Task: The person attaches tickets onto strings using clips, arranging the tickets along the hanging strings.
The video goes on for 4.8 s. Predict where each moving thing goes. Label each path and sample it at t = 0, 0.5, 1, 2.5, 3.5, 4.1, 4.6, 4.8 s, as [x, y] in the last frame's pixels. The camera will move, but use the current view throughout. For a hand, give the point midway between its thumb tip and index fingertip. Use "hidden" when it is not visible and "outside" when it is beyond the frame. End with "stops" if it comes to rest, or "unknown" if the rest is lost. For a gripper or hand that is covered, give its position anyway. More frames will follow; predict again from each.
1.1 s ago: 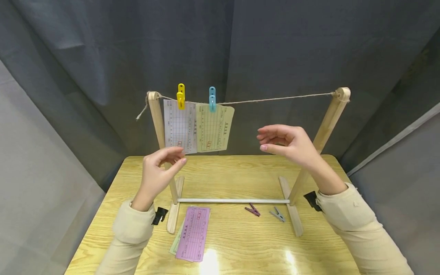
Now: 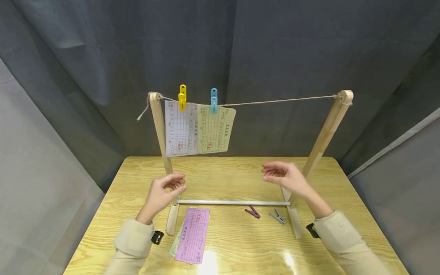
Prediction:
left hand: [193, 181] [194, 188] [196, 194] [199, 209] [199, 215] [200, 211] [200, 206] [201, 206]
right hand: [268, 171] [271, 181] [275, 190] [279, 211] stops

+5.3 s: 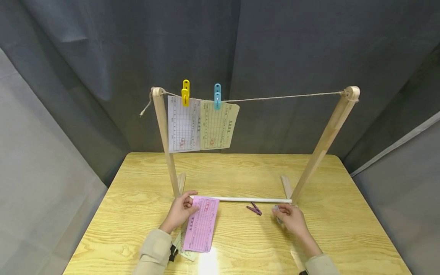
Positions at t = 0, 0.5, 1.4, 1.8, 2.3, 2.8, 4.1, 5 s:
pink ticket: [202, 224] [204, 218] [210, 206] [214, 202] [222, 195] [228, 185] [244, 158] [249, 144]
gray clothespin: [278, 214] [277, 208] [277, 196] [278, 191] [281, 178] [285, 166] [291, 132] [289, 104]
left hand: [205, 199] [208, 198] [211, 196] [214, 191] [221, 184] [225, 176] [239, 149] [244, 132]
right hand: [279, 206] [280, 199] [279, 189] [280, 184] [283, 173] [285, 162] [290, 128] [293, 99]

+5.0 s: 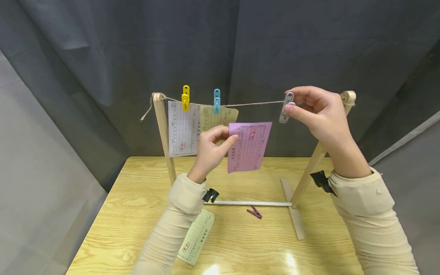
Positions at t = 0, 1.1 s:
pink ticket: [248, 147] [254, 133]
gray clothespin: [287, 108] [268, 89]
left hand: [243, 136] [247, 118]
right hand: [290, 103] [276, 86]

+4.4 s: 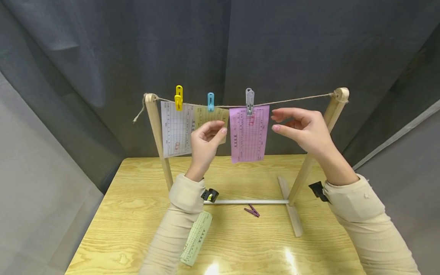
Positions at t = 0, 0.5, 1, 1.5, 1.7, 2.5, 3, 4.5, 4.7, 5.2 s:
left hand: [231, 127] [222, 143] [213, 158] [204, 169] [202, 173] [198, 185] [197, 191] [200, 208] [200, 209] [203, 217]
right hand: [279, 121] [279, 135] [275, 151] [274, 162] [275, 165] [269, 182] [265, 194] [262, 211] stops

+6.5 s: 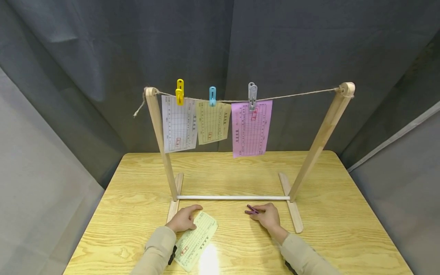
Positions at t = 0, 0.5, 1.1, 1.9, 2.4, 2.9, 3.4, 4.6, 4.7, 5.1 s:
light green ticket: [195, 241] [194, 242] [213, 240] [212, 239] [210, 235] [211, 230] [215, 220] [229, 201] [231, 201] [240, 193]
purple clothespin: [252, 211] [254, 208] [258, 206] [259, 202] [260, 200] [261, 201] [264, 201] [275, 184] [277, 182] [284, 176]
left hand: [206, 214] [206, 219] [208, 218] [207, 218] [208, 212] [211, 209] [216, 203] [226, 185] [228, 184] [235, 176]
right hand: [257, 211] [260, 208] [263, 206] [262, 202] [262, 199] [264, 201] [266, 199] [277, 183] [278, 181] [286, 175]

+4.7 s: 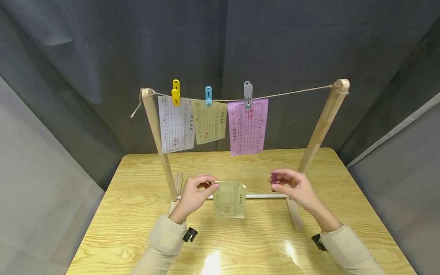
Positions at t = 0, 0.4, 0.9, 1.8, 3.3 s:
light green ticket: [230, 199] [238, 192] [249, 186] [266, 159] [289, 126]
purple clothespin: [274, 180] [280, 174] [289, 162] [309, 128] [316, 69]
left hand: [226, 183] [233, 175] [242, 166] [258, 140] [282, 108]
right hand: [276, 179] [284, 173] [292, 162] [314, 128] [324, 70]

